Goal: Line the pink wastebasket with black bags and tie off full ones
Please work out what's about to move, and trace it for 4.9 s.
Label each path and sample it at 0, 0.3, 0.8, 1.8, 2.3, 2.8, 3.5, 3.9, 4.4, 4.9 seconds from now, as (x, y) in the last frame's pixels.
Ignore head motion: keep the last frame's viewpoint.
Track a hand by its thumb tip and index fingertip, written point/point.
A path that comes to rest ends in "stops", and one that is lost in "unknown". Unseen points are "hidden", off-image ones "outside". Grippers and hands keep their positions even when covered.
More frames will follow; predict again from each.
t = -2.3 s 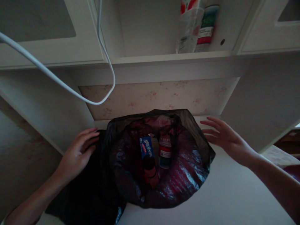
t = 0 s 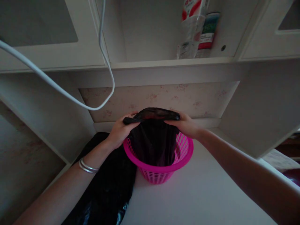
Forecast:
filled black trash bag: (153, 137) (157, 143) (159, 146) hidden hidden (164, 208) (152, 186) (152, 182) (157, 185) (156, 182)
pink plastic wastebasket: (158, 161) (158, 161) (158, 161) (158, 153) (159, 144) (161, 130) stops
left hand: (140, 122)/(135, 124) (157, 138)/(156, 122) (160, 125)/(160, 120) (127, 121)/(132, 122) unknown
right hand: (163, 123)/(165, 120) (157, 124)/(160, 120) (152, 143)/(149, 133) unknown

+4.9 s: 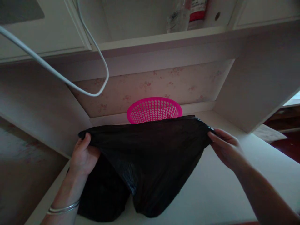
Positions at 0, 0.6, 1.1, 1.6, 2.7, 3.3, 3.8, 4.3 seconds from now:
filled black trash bag: (155, 162) (154, 166) (154, 167) (154, 164) (157, 174) (161, 183) (161, 185) (163, 186)
left hand: (92, 131)/(95, 129) (94, 135)/(99, 130) (85, 131)/(79, 124) (84, 130)/(76, 127) (113, 152)/(120, 131) (145, 143)/(149, 141) (156, 141)/(153, 141) (161, 143)/(159, 136)
right hand: (207, 134)/(207, 130) (207, 138)/(205, 134) (243, 133)/(246, 113) (222, 126)/(228, 119) (197, 154)/(186, 139) (181, 141)/(171, 133) (173, 153)/(164, 140) (168, 151)/(167, 150)

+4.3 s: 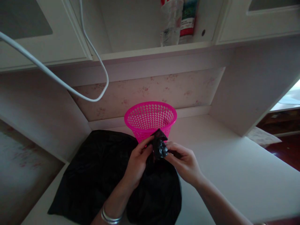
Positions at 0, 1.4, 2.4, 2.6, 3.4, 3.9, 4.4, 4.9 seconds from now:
filled black trash bag: (156, 187) (155, 183) (157, 186) (158, 188) (153, 190) (154, 188) (160, 187) (170, 185)
left hand: (155, 145)/(154, 139) (156, 151)/(152, 140) (151, 162)/(163, 159) (149, 170)/(161, 167) (137, 219)/(145, 210) (141, 219)/(147, 206) (149, 215)/(146, 193) (156, 214)/(147, 189)
right hand: (162, 154)/(161, 152) (155, 161)/(154, 166) (168, 164)/(155, 145) (161, 143)/(157, 146) (160, 142)/(155, 142) (169, 136)/(166, 136) (168, 153)/(168, 141) (173, 156)/(171, 158)

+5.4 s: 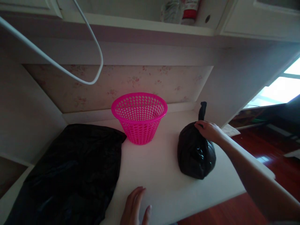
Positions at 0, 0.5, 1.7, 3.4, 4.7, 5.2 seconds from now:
empty black trash bag: (70, 175) (70, 175) (85, 182) hidden (107, 107) (108, 118)
right hand: (196, 124)/(194, 125) (192, 124)/(192, 120) (126, 159)/(124, 145) (23, 59)/(33, 81) (164, 98)/(162, 94) (151, 107)/(142, 102)

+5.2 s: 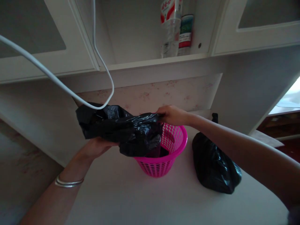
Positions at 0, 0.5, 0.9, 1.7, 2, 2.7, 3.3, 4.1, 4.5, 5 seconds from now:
empty black trash bag: (127, 130) (144, 131) (148, 150) (155, 138) (153, 137) (155, 156) (154, 157) (154, 157) (154, 153) (152, 165)
right hand: (159, 119)/(151, 116) (183, 129)/(181, 128) (189, 175)/(177, 162) (189, 151)/(189, 148) (192, 138)/(187, 132) (179, 131)/(175, 122) (176, 149)/(170, 141) (180, 176)/(171, 159) (153, 194)/(159, 172) (192, 202)/(196, 197)

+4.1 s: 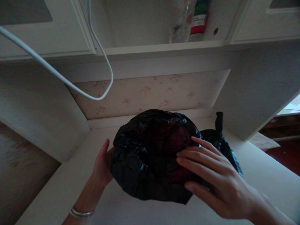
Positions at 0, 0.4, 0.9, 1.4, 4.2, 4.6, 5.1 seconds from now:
empty black trash bag: (155, 156) (155, 152) (153, 164) (158, 167) (146, 166) (143, 162) (133, 163)
pink plastic wastebasket: (166, 155) (164, 150) (164, 159) (166, 160) (151, 169) (149, 164) (136, 166)
left hand: (114, 140)/(126, 140) (118, 123)/(124, 120) (117, 133)/(120, 127) (123, 135)/(127, 137) (105, 185)/(127, 174) unknown
right hand: (186, 180)/(176, 160) (155, 200)/(161, 174) (204, 215)/(203, 203) (217, 212)/(193, 184) outside/(159, 179) (176, 220)/(177, 203) (178, 177)/(152, 149)

